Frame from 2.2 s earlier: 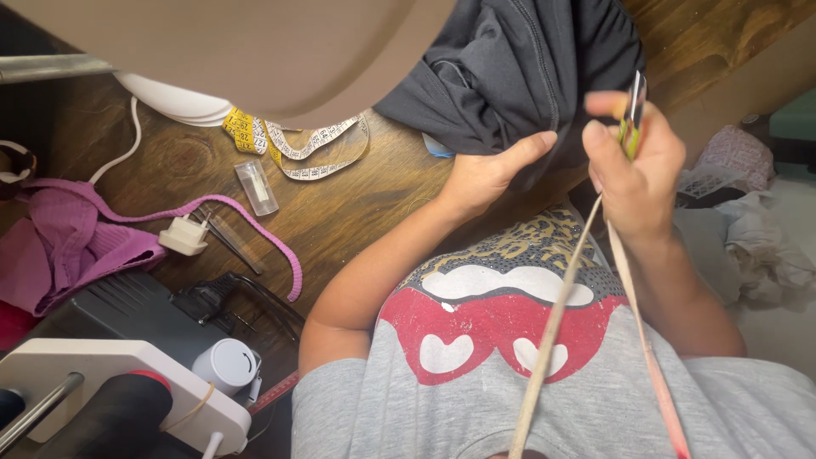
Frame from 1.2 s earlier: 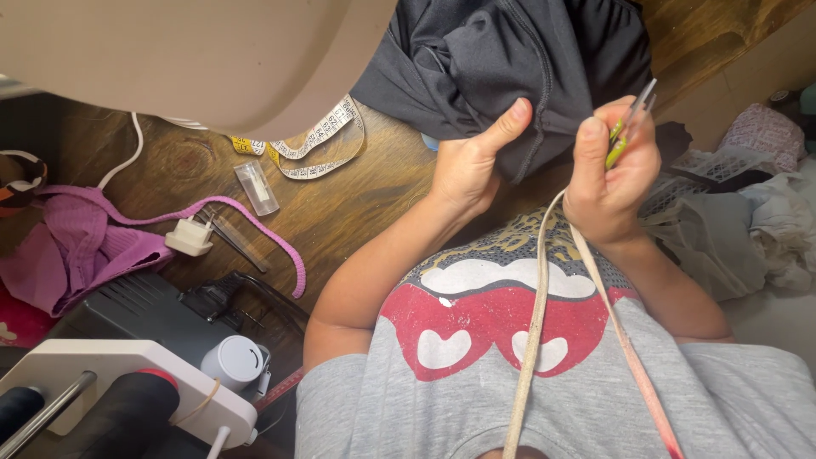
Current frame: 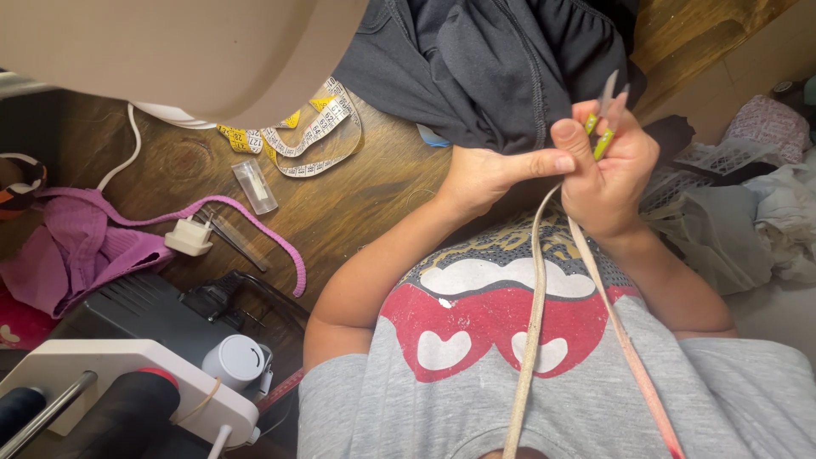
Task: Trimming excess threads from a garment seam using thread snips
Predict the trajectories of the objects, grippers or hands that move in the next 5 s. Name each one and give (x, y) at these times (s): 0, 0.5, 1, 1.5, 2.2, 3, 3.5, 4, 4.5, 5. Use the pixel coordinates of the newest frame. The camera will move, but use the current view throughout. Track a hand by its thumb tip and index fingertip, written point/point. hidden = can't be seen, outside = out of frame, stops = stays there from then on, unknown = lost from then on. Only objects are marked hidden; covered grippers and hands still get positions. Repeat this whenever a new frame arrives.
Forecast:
dark gray garment: (495, 70) (493, 70) (491, 71) (488, 73) (488, 70) (491, 62) (487, 51) (493, 50) (483, 66) (486, 71)
yellow-green thread snips: (603, 124) (627, 118) (625, 116) (617, 120) (606, 133) (600, 110) (655, 84) (694, 44) (616, 118) (624, 147)
left hand: (568, 152)/(562, 113) (539, 114)/(524, 69) (546, 127)/(521, 82) (566, 148)/(558, 98) (554, 146)/(533, 87) (526, 105)/(508, 59) (497, 90)/(493, 52) (474, 97)/(491, 49) (544, 132)/(523, 68) (544, 102)/(541, 74)
right hand: (569, 112)/(574, 122) (587, 110)/(586, 127) (585, 106)/(590, 121) (578, 112)/(585, 122) (568, 124)/(577, 131) (559, 100)/(571, 109) (605, 73)/(590, 78) (605, 29)/(639, 25) (556, 107)/(575, 106) (577, 123)/(593, 137)

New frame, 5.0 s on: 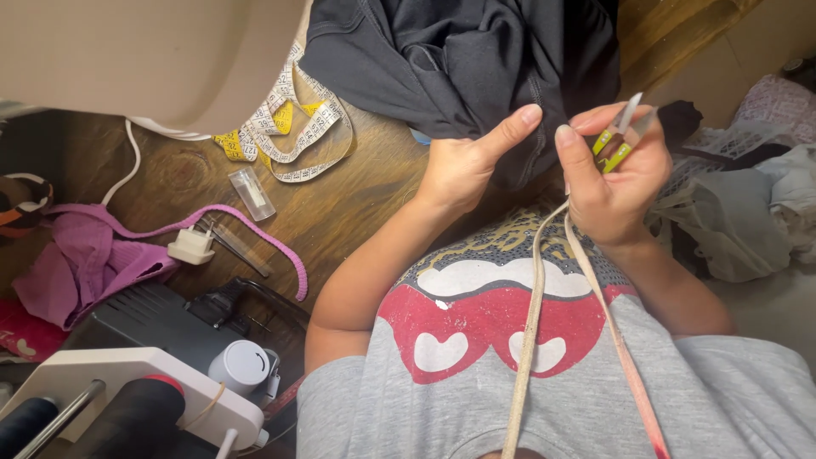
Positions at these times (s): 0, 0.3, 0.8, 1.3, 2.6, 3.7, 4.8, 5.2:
dark gray garment: (472, 70) (469, 64) (467, 60) (467, 63) (502, 54) stops
yellow-green thread snips: (616, 140) (583, 159) (576, 152) (578, 154) (546, 124) (563, 140) (561, 139) (592, 124)
left hand: (531, 99)/(527, 70) (526, 92)/(523, 65) (530, 109)/(534, 87) (531, 121)/(535, 99) (511, 92)/(516, 75) (527, 95)/(537, 76) (537, 108)/(541, 87) (531, 112)/(536, 79)
right hand: (567, 118)/(585, 131) (570, 161)/(555, 166) (558, 149)/(555, 172) (559, 149)/(555, 177) (532, 120)/(524, 132) (583, 103)/(548, 169) (572, 104)/(547, 164) (560, 116)/(563, 137)

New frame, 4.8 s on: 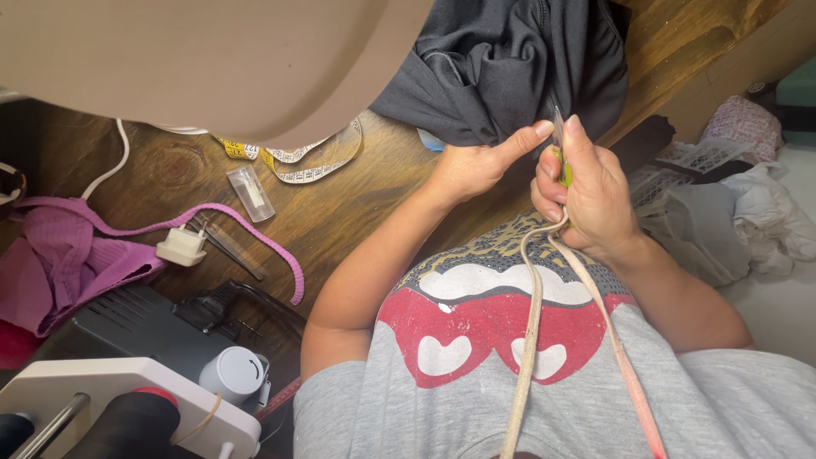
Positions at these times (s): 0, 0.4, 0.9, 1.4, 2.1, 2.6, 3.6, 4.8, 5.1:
dark gray garment: (513, 71) (508, 72) (498, 70) (499, 90) (492, 94) (483, 92) stops
yellow-green thread snips: (564, 153) (594, 140) (632, 133) (626, 161) (619, 166) (569, 167) stops
left hand: (541, 121)/(545, 101) (537, 125)/(542, 94) (535, 192)/(541, 124) (505, 107)/(470, 105) (516, 117)/(522, 118) (524, 110)/(511, 107) (535, 141)/(530, 147) (532, 150)/(526, 138) (535, 158)/(534, 150)
right hand: (576, 120)/(549, 176) (564, 131)/(564, 151) (565, 135)/(604, 136) (554, 156)/(594, 160) (551, 160)/(588, 168) (559, 169)/(541, 172) stops

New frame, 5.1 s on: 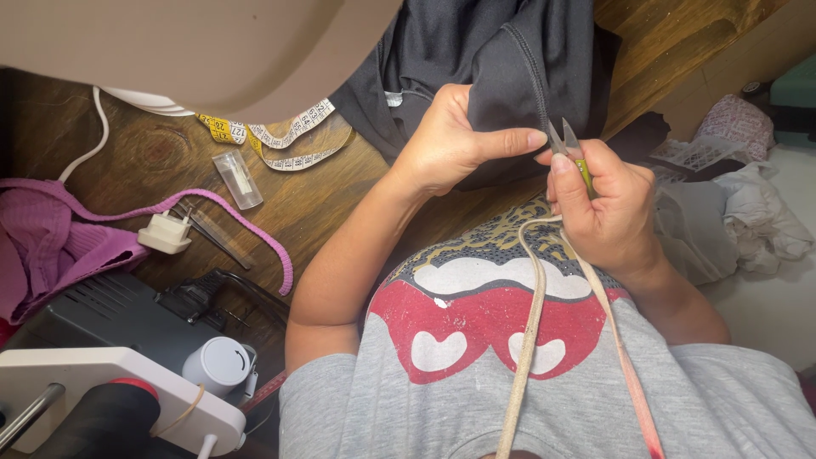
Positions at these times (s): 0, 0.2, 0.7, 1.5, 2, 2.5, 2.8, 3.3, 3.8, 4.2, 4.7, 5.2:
yellow-green thread snips: (575, 159) (577, 162) (570, 168) (567, 164) (571, 165) (571, 166) (571, 162) (573, 161) (576, 156) (567, 152) (568, 153) (567, 143)
left hand: (541, 143)/(540, 134) (543, 138)/(540, 137) (553, 143)/(540, 144) (550, 148)/(547, 138) (538, 118)/(529, 130) (547, 131)/(534, 129) (553, 138)/(539, 117) (552, 134)/(539, 106) (553, 134)/(533, 106) (555, 136)/(534, 106) (553, 138)/(534, 114) (555, 140)/(541, 112)
right hand: (561, 158)/(548, 160) (563, 161)/(550, 159) (581, 145)/(553, 184) (573, 139)/(558, 186) (580, 140)/(556, 184) (583, 140)/(554, 183) (581, 138)/(557, 177) (581, 135)/(562, 181) (580, 129)/(563, 180) (574, 128)/(554, 176) (575, 129)/(557, 178) (571, 127)/(566, 177)

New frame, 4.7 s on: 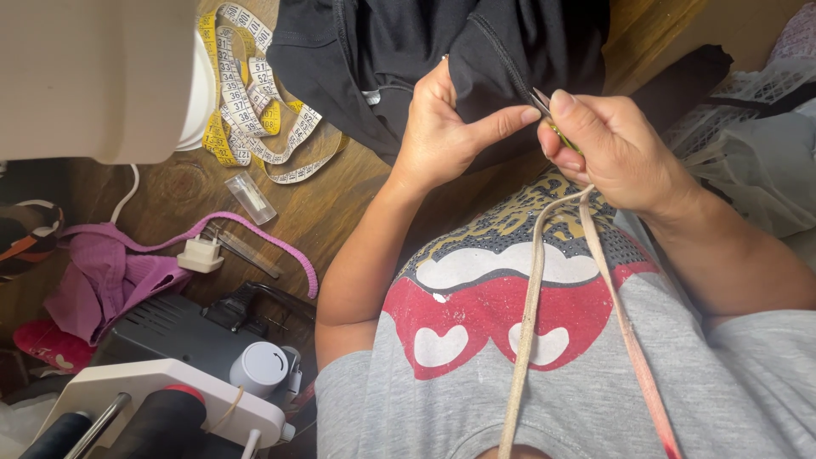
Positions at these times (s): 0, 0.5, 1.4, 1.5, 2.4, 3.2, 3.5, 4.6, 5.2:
yellow-green thread snips: (553, 124) (553, 112) (654, 76) (649, 85) (569, 126) (557, 134) (556, 131) (565, 129) (568, 129)
left hand: (532, 112)/(507, 89) (536, 113)/(517, 85) (518, 109)/(521, 102) (504, 88)/(506, 68) (516, 99)/(511, 75) (521, 98)/(523, 89) (525, 92)/(527, 88) (534, 100)/(531, 98) (542, 107)/(538, 104)
right hand: (555, 97)/(548, 153) (554, 95)/(558, 150) (604, 67)/(638, 73) (605, 70)/(637, 87) (563, 120)/(561, 129) (575, 107)/(532, 143) (561, 96)/(538, 144) (566, 92)/(549, 144) (566, 93)/(555, 145)

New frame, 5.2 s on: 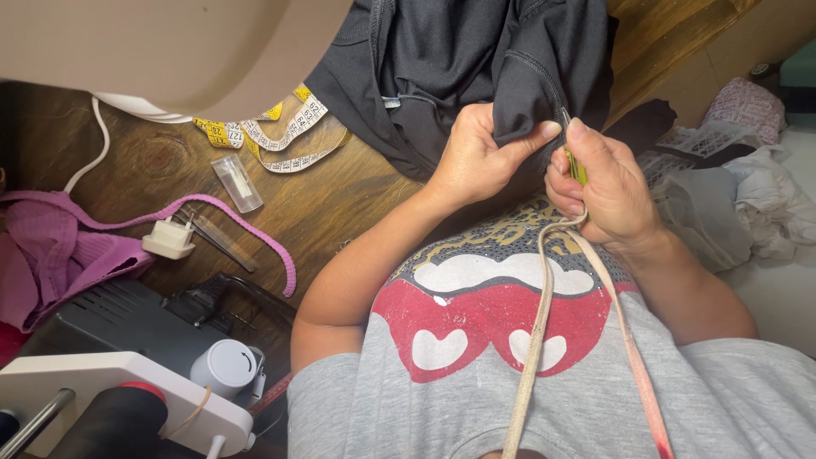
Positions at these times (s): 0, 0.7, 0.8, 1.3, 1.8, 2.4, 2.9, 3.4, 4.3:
left hand: (546, 132)/(541, 129) (547, 117)/(543, 124) (548, 115)/(544, 124) (542, 106)/(539, 121) (530, 106)/(505, 131) (541, 121)/(505, 139) (537, 115)/(497, 139) (541, 118)/(497, 144) (533, 113)/(532, 121)
right hand: (575, 121)/(559, 168) (578, 119)/(553, 167) (577, 119)/(554, 167) (573, 118)/(555, 168) (596, 156)/(567, 169) (583, 134)/(557, 162) (592, 140)/(564, 166) (587, 130)/(558, 159) (580, 135)/(552, 155)

